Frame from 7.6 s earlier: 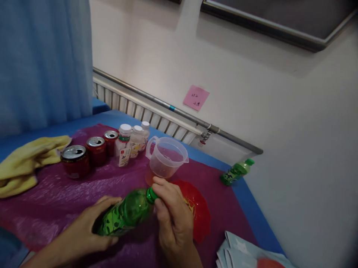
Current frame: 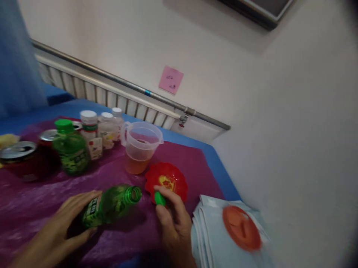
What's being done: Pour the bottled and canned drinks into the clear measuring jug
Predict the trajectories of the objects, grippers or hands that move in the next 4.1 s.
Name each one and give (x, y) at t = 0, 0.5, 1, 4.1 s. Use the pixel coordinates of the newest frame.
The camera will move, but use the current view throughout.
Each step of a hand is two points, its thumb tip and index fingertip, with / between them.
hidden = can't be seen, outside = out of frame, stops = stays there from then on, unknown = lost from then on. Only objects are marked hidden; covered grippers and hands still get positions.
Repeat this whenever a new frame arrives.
green tea bottle: hidden (119, 214) (116, 212) (51, 175)
green bottle cap: (160, 198) (147, 202) (138, 202) (21, 141)
orange jug lid: (242, 228) (242, 228) (242, 228) (128, 233)
right hand: (159, 207)/(157, 192) (148, 213)/(149, 194) (142, 217)/(136, 197) (163, 234)/(160, 229)

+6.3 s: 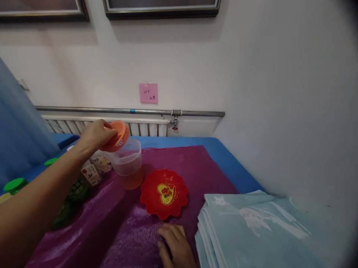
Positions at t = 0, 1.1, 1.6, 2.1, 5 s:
orange jug lid: (115, 136) hidden (124, 147) stops
right hand: (165, 243)/(156, 236) (163, 239)/(155, 234) (163, 243)/(154, 234) (162, 238)/(154, 233) (179, 214)/(175, 206)

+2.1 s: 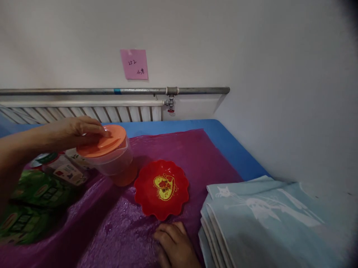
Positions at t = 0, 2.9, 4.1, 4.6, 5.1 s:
red scalloped dish: (162, 188) (161, 184) (163, 176) (164, 182) (164, 182)
left hand: (100, 136)/(108, 138) (142, 194)/(139, 196) (147, 197)/(144, 195) (147, 198)/(145, 195) (135, 216)/(139, 205)
right hand: (161, 242)/(151, 239) (181, 218)/(175, 207) (184, 226)/(180, 211) (178, 213)/(179, 193) (177, 206)/(180, 189)

